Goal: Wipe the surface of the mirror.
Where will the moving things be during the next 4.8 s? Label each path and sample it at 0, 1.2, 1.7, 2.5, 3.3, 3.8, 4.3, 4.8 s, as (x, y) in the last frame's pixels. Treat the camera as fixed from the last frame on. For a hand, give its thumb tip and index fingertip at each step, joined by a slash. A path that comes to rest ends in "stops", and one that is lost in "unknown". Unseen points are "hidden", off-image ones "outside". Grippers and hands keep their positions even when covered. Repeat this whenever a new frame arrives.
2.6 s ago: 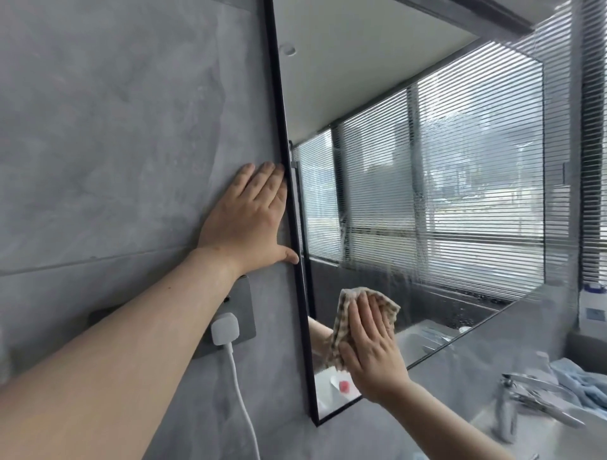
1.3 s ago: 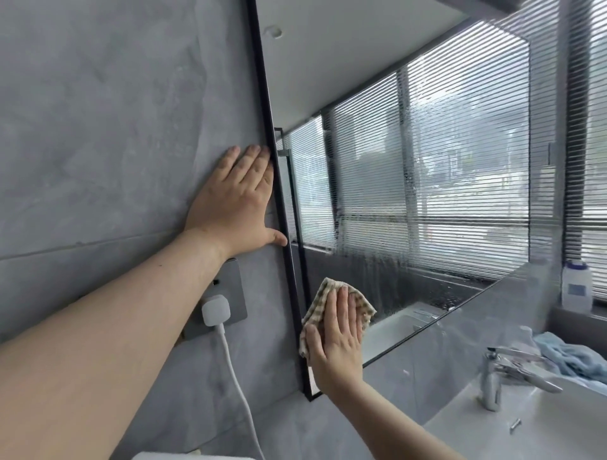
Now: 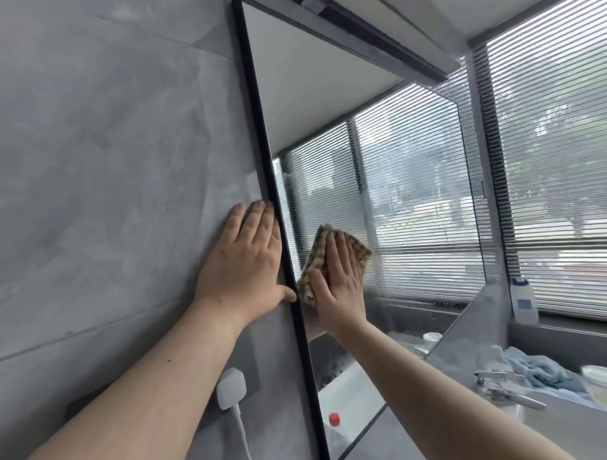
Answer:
checkered cleaning cloth: (335, 261) (330, 220) (328, 213) (355, 203) (316, 189) (314, 276) (332, 202) (379, 266)
left hand: (307, 288)/(274, 205) (286, 305)/(259, 233) (293, 234)/(265, 136) (294, 234)/(266, 141) (293, 235)/(265, 144) (293, 235)/(264, 143) (291, 236)/(260, 146) (290, 236)/(258, 150)
right hand: (315, 269)/(333, 230) (303, 228)/(324, 186) (304, 219)/(320, 175) (338, 200)/(355, 170) (311, 185)/(311, 154) (305, 293)/(299, 250) (319, 209)/(325, 172) (369, 266)/(381, 246)

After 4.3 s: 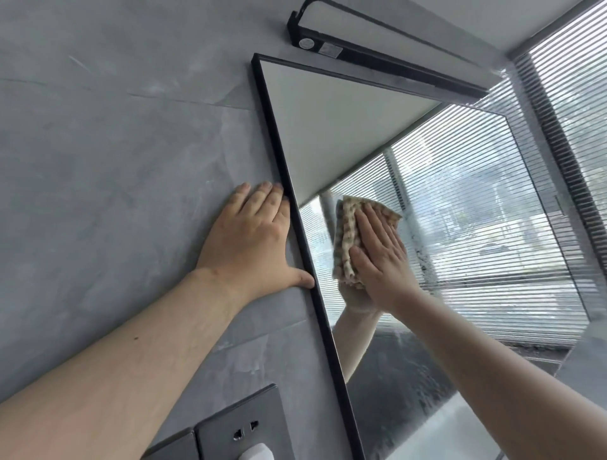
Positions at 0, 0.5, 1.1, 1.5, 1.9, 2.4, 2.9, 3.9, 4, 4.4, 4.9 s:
checkered cleaning cloth: (367, 237) (435, 307) (417, 285) (385, 326) (361, 321) (337, 198) (333, 249) (338, 235) (337, 244) (310, 182) (343, 249)
left hand: (321, 279)/(284, 187) (320, 280)/(282, 191) (320, 280)/(281, 192) (320, 282)/(277, 197) (321, 281)/(282, 194) (321, 280)/(284, 190) (300, 230)/(275, 165) (298, 207)/(269, 125) stops
right hand: (352, 246)/(357, 205) (422, 308)/(434, 283) (402, 285)/(413, 260) (368, 341)/(378, 294) (344, 336)/(346, 289) (322, 208)/(325, 171) (322, 272)/(316, 216) (327, 251)/(324, 206) (328, 261)/(324, 215) (301, 201)/(295, 155) (334, 269)/(332, 219)

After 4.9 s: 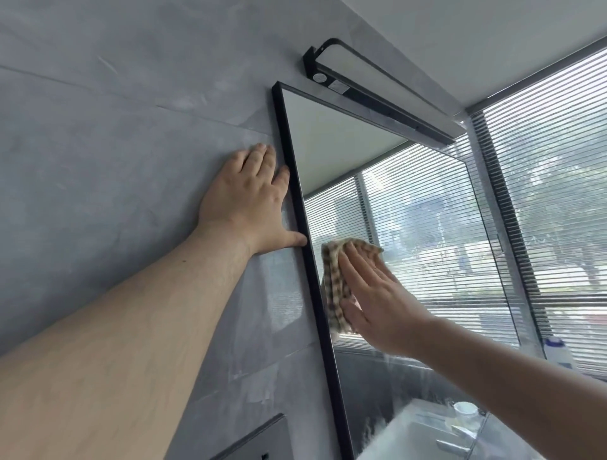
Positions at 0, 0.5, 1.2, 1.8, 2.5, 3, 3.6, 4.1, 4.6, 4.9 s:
checkered cleaning cloth: (349, 279) (342, 272) (339, 269) (329, 207) (332, 241) (326, 197) (330, 209) (327, 192) (319, 153) (324, 194)
left hand: (313, 236)/(287, 157) (312, 234)/(287, 156) (312, 234)/(287, 155) (312, 236)/(285, 157) (311, 235)/(286, 159) (312, 233)/(286, 156) (311, 235)/(285, 157) (311, 235)/(286, 156) (313, 233)/(288, 153) (318, 220)/(284, 162)
right hand: (340, 297)/(339, 248) (333, 283)/(329, 237) (332, 288)/(323, 240) (313, 210)/(308, 170) (319, 260)/(307, 218) (309, 200)/(306, 155) (321, 213)/(306, 170) (310, 203)/(301, 156) (302, 163)/(293, 119) (316, 211)/(298, 164)

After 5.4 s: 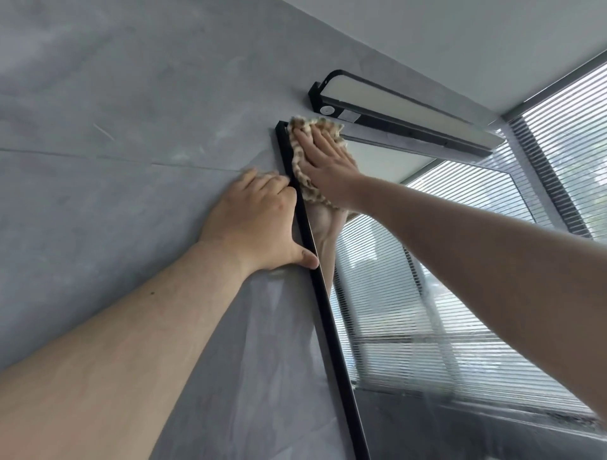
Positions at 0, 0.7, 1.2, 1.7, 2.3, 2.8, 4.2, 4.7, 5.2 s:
checkered cleaning cloth: (319, 159) (361, 285) (366, 309) (388, 381) (385, 358) (494, 431) (457, 352) (444, 247) (406, 244)
left hand: (324, 264)/(289, 189) (324, 267)/(283, 196) (321, 274)/(292, 205) (341, 334)/(302, 238) (353, 377)/(305, 264) (351, 378)/(302, 268) (352, 361)/(309, 245) (340, 332)/(284, 250) (343, 332)/(291, 236)
right hand: (299, 157)/(297, 130) (351, 309)/(347, 254) (361, 333)/(351, 275) (377, 418)/(362, 350) (374, 383)/(362, 320) (479, 438)/(498, 397) (436, 350)/(472, 320) (429, 246)/(446, 228) (396, 239)/(397, 206)

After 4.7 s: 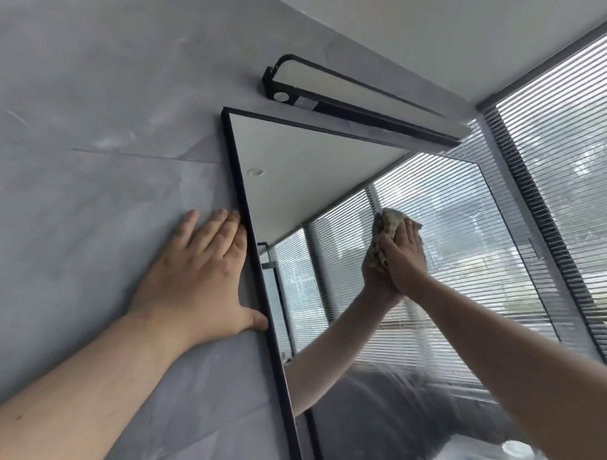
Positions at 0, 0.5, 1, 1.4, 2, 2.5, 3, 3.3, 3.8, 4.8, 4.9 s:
checkered cleaning cloth: (398, 237) (356, 234) (301, 257) (342, 188) (291, 242) (281, 154) (281, 215) (278, 195) (307, 153) (347, 213) (314, 227)
left hand: (275, 321)/(230, 240) (275, 321)/(236, 227) (279, 313)/(245, 212) (279, 312)/(246, 209) (262, 303)/(237, 245) (256, 303)/(232, 245) (249, 265)/(231, 201) (252, 248)/(226, 165) (258, 242)/(228, 160) (258, 244)/(233, 156) (260, 244)/(232, 154)
right hand: (382, 236)/(403, 218) (344, 229)/(350, 196) (292, 261)/(289, 222) (328, 182)/(339, 158) (268, 246)/(272, 226) (258, 143)/(262, 114) (255, 214)/(253, 170) (246, 190)/(246, 151) (285, 142)/(288, 117) (323, 210)/(327, 179) (293, 231)/(289, 191)

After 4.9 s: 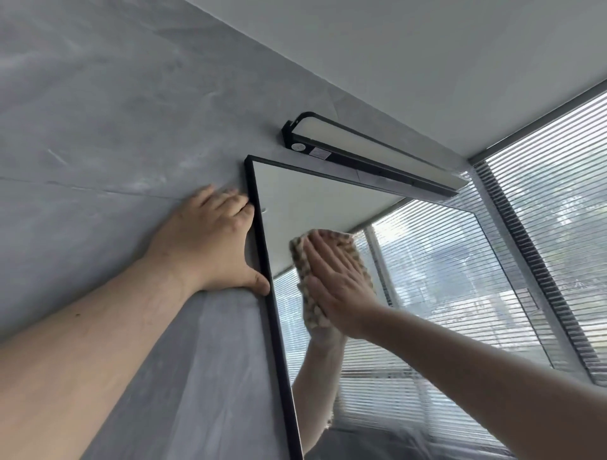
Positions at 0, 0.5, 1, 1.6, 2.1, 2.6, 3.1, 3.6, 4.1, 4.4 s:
checkered cleaning cloth: (331, 273) (379, 240) (395, 260) (323, 285) (343, 408) (320, 349) outside outside outside outside
left hand: (279, 290)/(254, 198) (278, 286)/(254, 202) (278, 289)/(254, 211) (271, 291)/(254, 254) (275, 334)/(256, 278) (282, 387)/(263, 307) (298, 435)/(266, 319) (297, 443)/(267, 332) outside/(269, 337) (307, 459)/(268, 338)
right hand: (310, 276)/(307, 236) (361, 232)/(366, 214) (377, 250)/(383, 230) (299, 281)/(301, 241) (314, 419)/(309, 359) (290, 355)/(290, 302) outside/(328, 446) outside/(333, 416) outside outside

